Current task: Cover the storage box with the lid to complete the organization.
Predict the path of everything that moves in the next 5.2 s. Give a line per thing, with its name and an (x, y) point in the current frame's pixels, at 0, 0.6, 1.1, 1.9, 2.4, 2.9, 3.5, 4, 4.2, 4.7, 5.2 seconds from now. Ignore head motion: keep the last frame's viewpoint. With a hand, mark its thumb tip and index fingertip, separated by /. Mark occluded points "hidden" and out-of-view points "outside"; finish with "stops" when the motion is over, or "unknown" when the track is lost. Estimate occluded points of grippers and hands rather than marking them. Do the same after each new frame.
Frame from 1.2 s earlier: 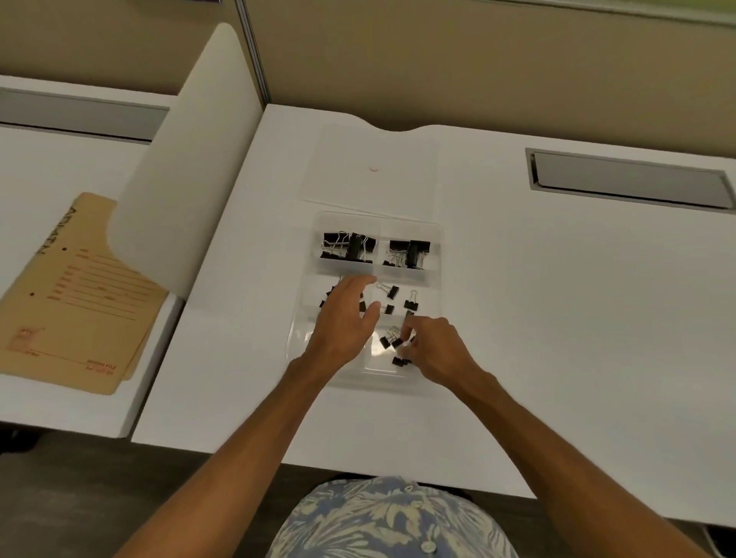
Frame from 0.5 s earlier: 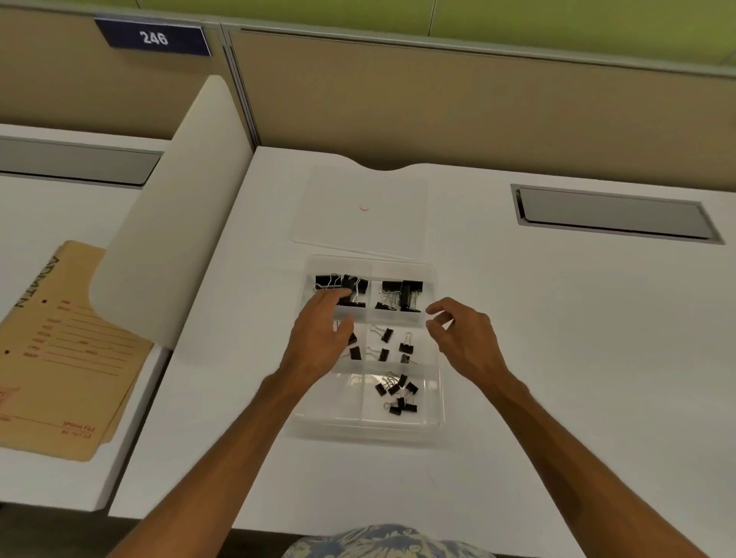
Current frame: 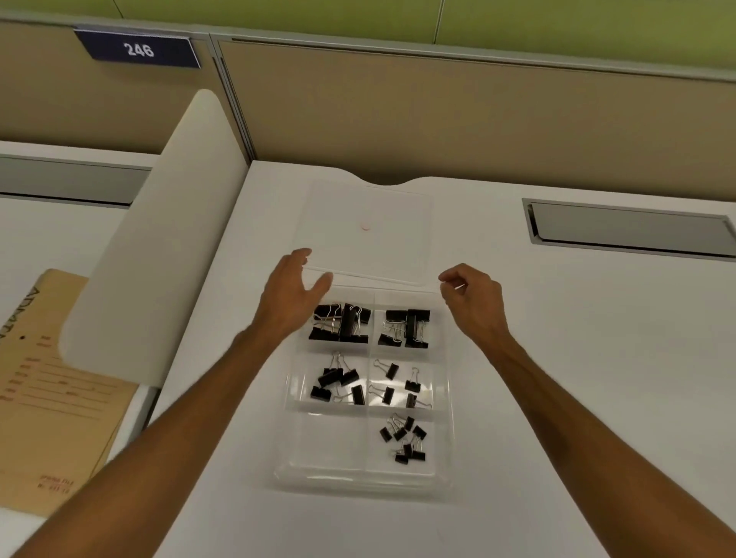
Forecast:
clear plastic lid with orange dot: (365, 231) (365, 226) (375, 211) (378, 251) (367, 335) (373, 379) (369, 384) (368, 386) (368, 385) stops
left hand: (330, 274)/(309, 250) (308, 249)/(285, 237) (301, 265)/(299, 250) (297, 229)/(315, 235) (286, 367)/(297, 332) (300, 402)/(288, 372) (290, 410)/(280, 377) (308, 408)/(290, 371) (337, 423)/(308, 370) (338, 420)/(311, 368) (339, 352)/(312, 305)
right hand: (447, 286)/(441, 281) (435, 260)/(434, 263) (442, 242)/(449, 230) (464, 307)/(443, 301) (469, 376)/(474, 357) (450, 419)/(458, 402) (445, 420)/(454, 400) (428, 428)/(454, 389) (394, 441)/(422, 390) (392, 437)/(418, 390) (402, 357)/(431, 318)

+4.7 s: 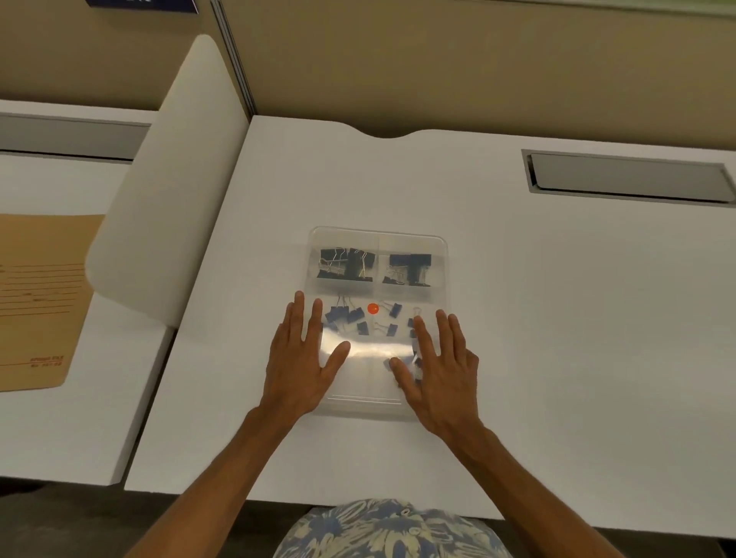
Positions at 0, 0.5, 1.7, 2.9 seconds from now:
clear plastic lid with orange dot: (374, 312) (373, 311) (374, 309) (383, 293)
left hand: (346, 343)/(319, 301) (346, 283)/(319, 245) (362, 264)/(347, 226) (347, 288)/(318, 253)
right hand: (396, 358)/(419, 320) (404, 290)/(432, 256) (383, 266)/(399, 230) (424, 299)/(447, 264)

